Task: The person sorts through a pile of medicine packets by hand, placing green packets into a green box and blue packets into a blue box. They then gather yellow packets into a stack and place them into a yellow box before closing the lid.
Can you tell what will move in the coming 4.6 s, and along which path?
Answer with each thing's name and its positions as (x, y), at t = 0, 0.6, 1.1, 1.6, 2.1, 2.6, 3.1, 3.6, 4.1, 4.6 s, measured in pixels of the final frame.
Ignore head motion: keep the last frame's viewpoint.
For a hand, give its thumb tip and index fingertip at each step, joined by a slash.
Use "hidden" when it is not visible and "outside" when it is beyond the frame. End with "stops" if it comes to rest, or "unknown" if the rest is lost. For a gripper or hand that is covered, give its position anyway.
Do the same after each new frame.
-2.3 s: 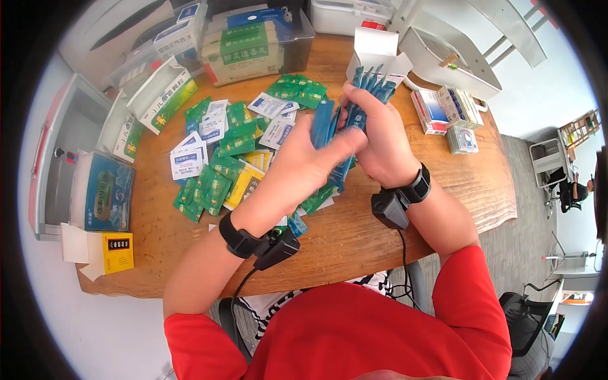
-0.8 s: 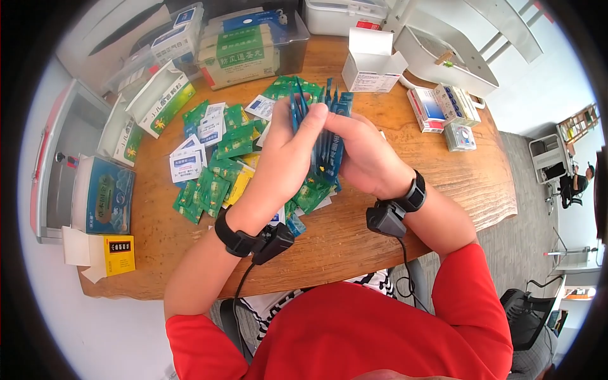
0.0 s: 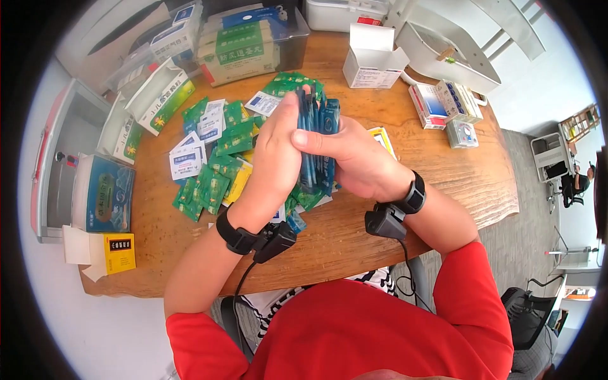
blue medicine box: (105, 195) (105, 195) (105, 195) (104, 195) (107, 195) (115, 154) (278, 121) (284, 122) (283, 119) (284, 134)
large bundle of blue stick packets: (317, 138) (328, 127) (335, 122) (343, 122) (354, 115) (364, 108) (415, 88) (336, 164) (352, 138) (374, 144)
left hand: (284, 93)/(312, 93) (151, 76)/(143, 74) (78, 183)/(66, 178) (87, 189)/(70, 173) (92, 197)/(74, 172) (94, 161)/(73, 119) (252, 138)/(259, 65) (258, 144)/(256, 101) (242, 124)/(256, 98) (234, 197)/(267, 117)
right hand: (296, 131)/(284, 126) (309, 117)/(300, 115) (316, 102)/(314, 119) (325, 100)/(319, 116) (337, 91)/(321, 100) (349, 86)/(332, 89) (380, 133)/(372, 95) (341, 167)/(341, 136) (373, 155)/(346, 100) (386, 158)/(362, 113)

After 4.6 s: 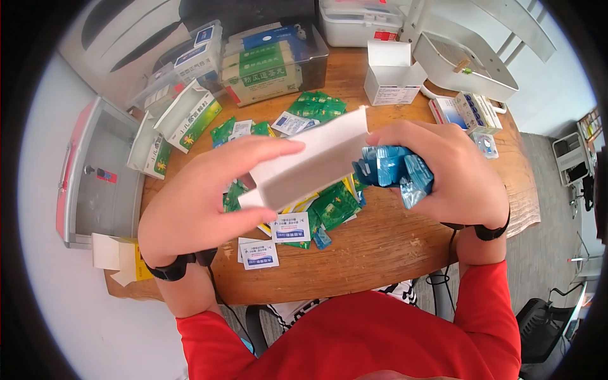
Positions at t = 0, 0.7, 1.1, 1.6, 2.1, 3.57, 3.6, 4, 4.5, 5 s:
blue medicine box: (309, 161) (301, 150) (298, 164) (299, 172) (298, 168) (302, 164) (303, 165) (302, 158) (312, 151) (318, 145)
large bundle of blue stick packets: (391, 171) (392, 161) (265, 138) (287, 139) (292, 140) (301, 157) (300, 158) (293, 147) (319, 138) (320, 118)
left hand: (265, 221)/(293, 150) (266, 198)/(285, 117) (271, 187)/(279, 115) (270, 192)/(282, 113) (268, 189)/(282, 112) (269, 192)/(287, 115) (269, 193)/(287, 115) (272, 180)/(288, 114) (282, 175)/(296, 107) (292, 162)/(299, 94)
right hand: (403, 183)/(379, 144) (388, 178)/(373, 142) (287, 152)/(243, 123) (311, 149)/(273, 121) (311, 151)/(288, 126) (324, 145)/(295, 129) (321, 145)/(294, 127) (342, 137)/(334, 127) (346, 135)/(336, 129) (383, 207)/(383, 199)

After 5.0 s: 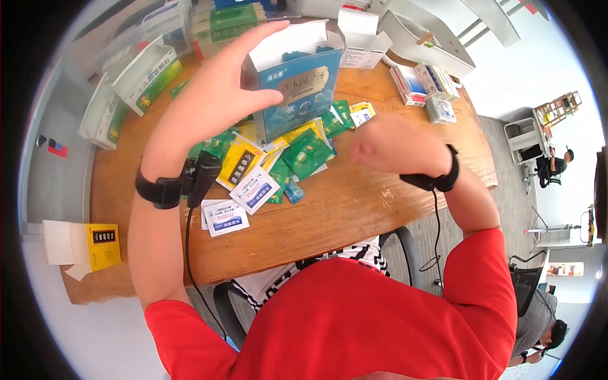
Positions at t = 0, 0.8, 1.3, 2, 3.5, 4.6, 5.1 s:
blue medicine box: (296, 85) (89, 152) (116, 157) stops
small bundle of blue stick packets: hidden (327, 138) (339, 125) (324, 139) (271, 161) (283, 201) (306, 184)
blue stick packet: (294, 192) (294, 192) (294, 192) (294, 192) (277, 216) hidden hidden
left hand: (271, 98)/(286, 32) (78, 186)/(52, 163) (110, 186)/(82, 165) (286, 194)/(278, 142) (196, 212)/(189, 166) (228, 205)/(227, 145) (231, 187)/(243, 150)
right hand: (359, 153)/(357, 146) (323, 158)/(322, 125) (348, 128)/(341, 116) (344, 124)/(342, 115) (290, 199)/(287, 191) (287, 216)/(283, 207) (302, 181)/(290, 169)

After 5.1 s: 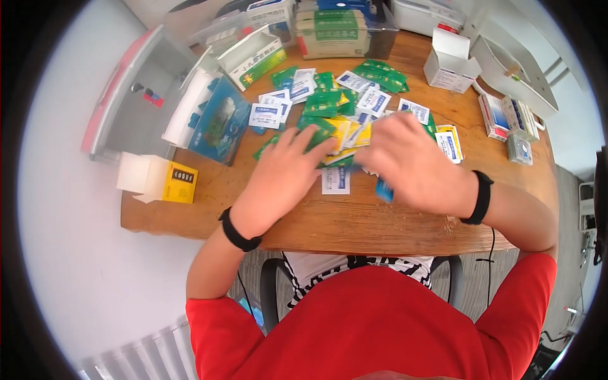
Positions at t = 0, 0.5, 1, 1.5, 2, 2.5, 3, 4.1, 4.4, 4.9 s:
small bundle of blue stick packets: (380, 182) (372, 113) (347, 133) (309, 143) (335, 114) (359, 69) (301, 82) (426, 79) (459, 105) (464, 116)
pair of blue stick packets: hidden hidden hidden (283, 112) (289, 114) (293, 124) (290, 111) hidden hidden hidden
bunch of white packets: (269, 112) (269, 112) (276, 100) (280, 101) (284, 102) (289, 104) (274, 91) (292, 109) (310, 131) (310, 131)
bunch of green and yellow packets: (326, 103) (326, 103) (326, 103) (326, 103) (326, 103) (326, 103) (326, 103) (326, 103) (326, 103) (343, 90)
left hand: (315, 170)/(333, 141) (336, 178)/(361, 158) (291, 133)/(288, 104) (286, 131)/(282, 95) (274, 114)/(278, 89) (295, 117)/(284, 94) (268, 104)/(261, 77) (287, 112)/(280, 83) (329, 113)/(325, 81) (338, 105)/(341, 75)
right hand: (377, 179)/(370, 165) (380, 121)/(372, 102) (360, 135)/(343, 125) (318, 132)/(318, 130) (348, 117)/(340, 108) (366, 85)/(365, 75) (304, 97)/(310, 97) (426, 66)/(416, 67) (462, 91)/(453, 95) (462, 106)/(449, 99)

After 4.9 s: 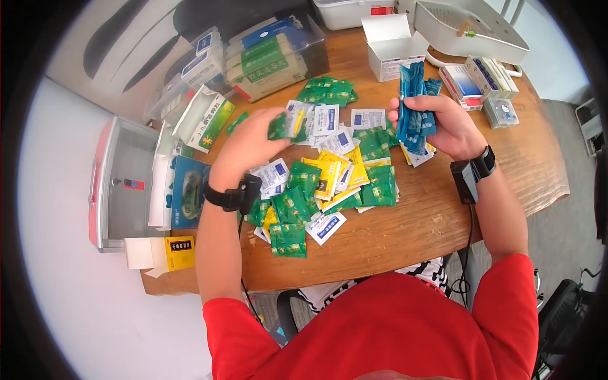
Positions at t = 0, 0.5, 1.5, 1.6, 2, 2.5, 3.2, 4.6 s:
blue medicine box: (182, 192) (182, 192) (182, 192) (182, 192) (182, 192) (193, 199) (195, 208) (194, 198)
small bundle of blue stick packets: (416, 109) (416, 109) (404, 107) (395, 105) (205, 109) (137, 182) (149, 185) (166, 203)
left hand: (287, 144)/(282, 111) (267, 136)/(267, 113) (188, 160)/(175, 132) (139, 174)/(131, 156) (136, 199)/(128, 193) (154, 206)/(149, 192) (148, 202)/(159, 191) (154, 203)/(150, 189)
right hand: (409, 100)/(395, 96) (407, 93)/(397, 93) (384, 90)/(389, 103) (374, 85)/(373, 94) (173, 104)/(178, 106) (117, 185)/(124, 183) (130, 208)/(140, 176) (150, 200)/(160, 188)

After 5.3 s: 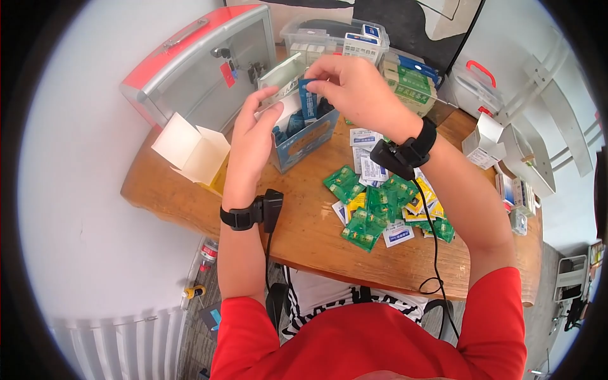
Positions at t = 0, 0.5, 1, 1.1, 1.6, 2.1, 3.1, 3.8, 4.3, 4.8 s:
blue medicine box: (304, 133) (293, 141) (309, 130) (308, 130) (311, 133) (310, 135) (317, 134) (273, 104) (247, 118) (307, 112)
left hand: (277, 104)/(277, 91) (277, 100)/(277, 89) (293, 106)/(293, 98) (286, 107)/(287, 98) (287, 122)/(286, 110) (281, 128)/(286, 114) (297, 137)/(293, 117) (262, 93)/(238, 88) (238, 107)/(220, 96) (368, 146)/(361, 113)
right hand: (311, 87)/(311, 83) (312, 119)/(304, 115) (383, 101)/(379, 96) (376, 108)/(371, 99) (332, 97)/(326, 78) (333, 99)/(325, 95) (342, 114)/(333, 104) (478, 171)/(476, 156) (494, 175)/(491, 162) (499, 166)/(494, 153)

